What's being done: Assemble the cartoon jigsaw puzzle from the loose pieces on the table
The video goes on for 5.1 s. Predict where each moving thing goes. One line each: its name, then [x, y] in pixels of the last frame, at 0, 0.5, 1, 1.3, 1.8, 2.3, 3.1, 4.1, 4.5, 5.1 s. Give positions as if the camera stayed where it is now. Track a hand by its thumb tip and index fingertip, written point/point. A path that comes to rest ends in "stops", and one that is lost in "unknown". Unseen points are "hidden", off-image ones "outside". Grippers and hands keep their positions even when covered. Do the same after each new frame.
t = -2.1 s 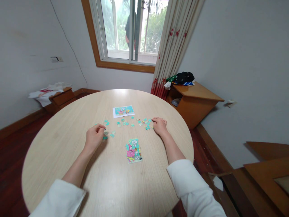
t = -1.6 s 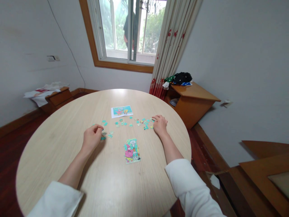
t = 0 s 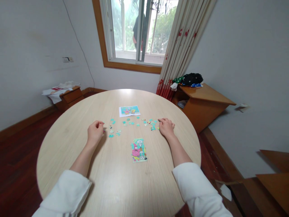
left hand: [101, 125]/[104, 124] [94, 125]/[98, 123] [94, 126]/[98, 124] [95, 126]/[96, 125] [98, 126]/[99, 124] [108, 129]/[114, 126] [95, 125]/[100, 125] [97, 126]/[97, 125] [108, 129]/[101, 133] [109, 133]/[107, 133]

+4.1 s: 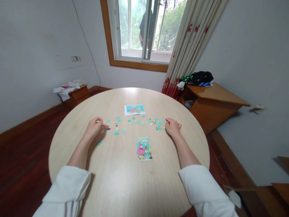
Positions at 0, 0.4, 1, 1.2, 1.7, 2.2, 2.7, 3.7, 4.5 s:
left hand: [104, 124]/[103, 123] [114, 127]/[107, 131] [115, 131]/[112, 131] [116, 135]/[116, 134] [116, 135]/[117, 136] [116, 138]/[116, 137] [116, 138]/[116, 137] [119, 132]/[119, 131] [121, 135]/[127, 132]

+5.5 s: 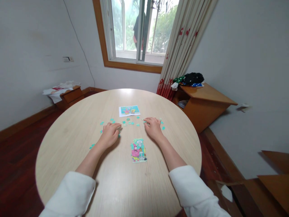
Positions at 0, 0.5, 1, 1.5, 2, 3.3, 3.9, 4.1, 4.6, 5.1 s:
teal and pale green jigsaw piece: [139, 125] [139, 125] [136, 126] [136, 125] [122, 141] stops
teal patterned jigsaw piece: [132, 123] [132, 123] [132, 123] [132, 123] [132, 123] hidden hidden [137, 128] stops
left hand: [116, 130]/[121, 126] [115, 130]/[121, 126] [115, 130]/[121, 127] [115, 131]/[121, 128] [115, 131]/[120, 128] [114, 131]/[117, 133] [114, 133]/[117, 134] [114, 133]/[117, 134] [115, 135]/[119, 136] [121, 139]/[120, 137]
right hand: [146, 123]/[143, 121] [137, 127]/[137, 126] [138, 127]/[137, 126] [141, 127]/[136, 126] [129, 139]/[123, 140] [130, 129]/[129, 123] [137, 130]/[137, 131] [137, 130]/[137, 128] stops

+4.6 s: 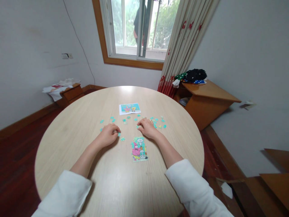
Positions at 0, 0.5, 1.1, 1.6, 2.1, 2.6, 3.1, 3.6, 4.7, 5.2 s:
teal and pale green jigsaw piece: [123, 139] [122, 139] [128, 134] [131, 136] [131, 137] stops
teal patterned jigsaw piece: [138, 127] [137, 128] [131, 133] [132, 133] [132, 133] [136, 138] stops
left hand: [115, 133]/[120, 134] [121, 137]/[121, 136] [128, 135]/[128, 133] [130, 139]/[132, 134] [132, 140]/[132, 137] [132, 141]/[132, 139] [133, 142]/[132, 140] [134, 142]/[133, 141] [131, 141]/[132, 139] [131, 141]/[132, 139]
right hand: [139, 128]/[137, 126] [138, 129]/[137, 127] [131, 134]/[131, 133] [131, 137]/[131, 134] [133, 134]/[132, 132] [138, 139]/[137, 138] [137, 138]/[136, 138] [136, 139]/[135, 139] [135, 142]/[134, 140] [136, 141]/[134, 139]

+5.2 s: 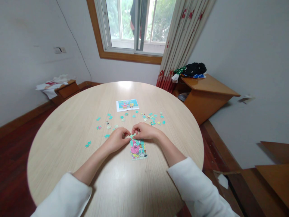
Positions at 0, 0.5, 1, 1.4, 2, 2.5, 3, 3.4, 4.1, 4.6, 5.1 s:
teal and pale green jigsaw piece: [130, 137] [130, 136] [130, 137] [130, 137] [130, 138] [131, 135] [125, 128] [124, 129] [124, 130] [123, 131] hidden
left hand: [129, 138]/[130, 137] [129, 137]/[130, 137] [129, 137]/[130, 137] [131, 139]/[128, 137] [130, 139]/[128, 137] [131, 137]/[129, 138] [123, 128]/[124, 132] [122, 129]/[121, 134] stops
right hand: [135, 139]/[133, 137] [134, 139]/[133, 137] [134, 138]/[132, 137] [133, 141]/[132, 136] [134, 138]/[133, 137] [132, 134]/[132, 134] [141, 117]/[141, 119] [146, 114]/[146, 116] [153, 113]/[153, 114] [156, 115]/[154, 115] [150, 118]/[152, 117]

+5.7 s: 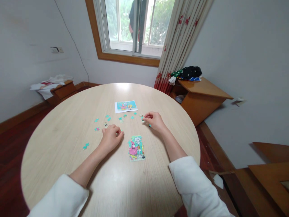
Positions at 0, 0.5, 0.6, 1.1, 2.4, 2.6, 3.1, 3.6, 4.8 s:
teal and yellow jigsaw piece: [143, 119] [130, 135] [130, 135] [129, 137] stops
left hand: [122, 132]/[120, 137] [127, 135]/[122, 139] [129, 138]/[123, 141] [129, 142]/[122, 144] [129, 142]/[122, 144] [129, 142]/[122, 144] [129, 142]/[128, 139] [131, 144]/[131, 141] [124, 141]/[131, 144]
right hand: [142, 119]/[143, 119] [130, 134]/[130, 133] [130, 135]/[130, 133] [130, 137]/[129, 136] [130, 138]/[127, 138] [131, 139]/[128, 138] [131, 131]/[132, 130] [133, 127]/[134, 126] [133, 129]/[133, 127]

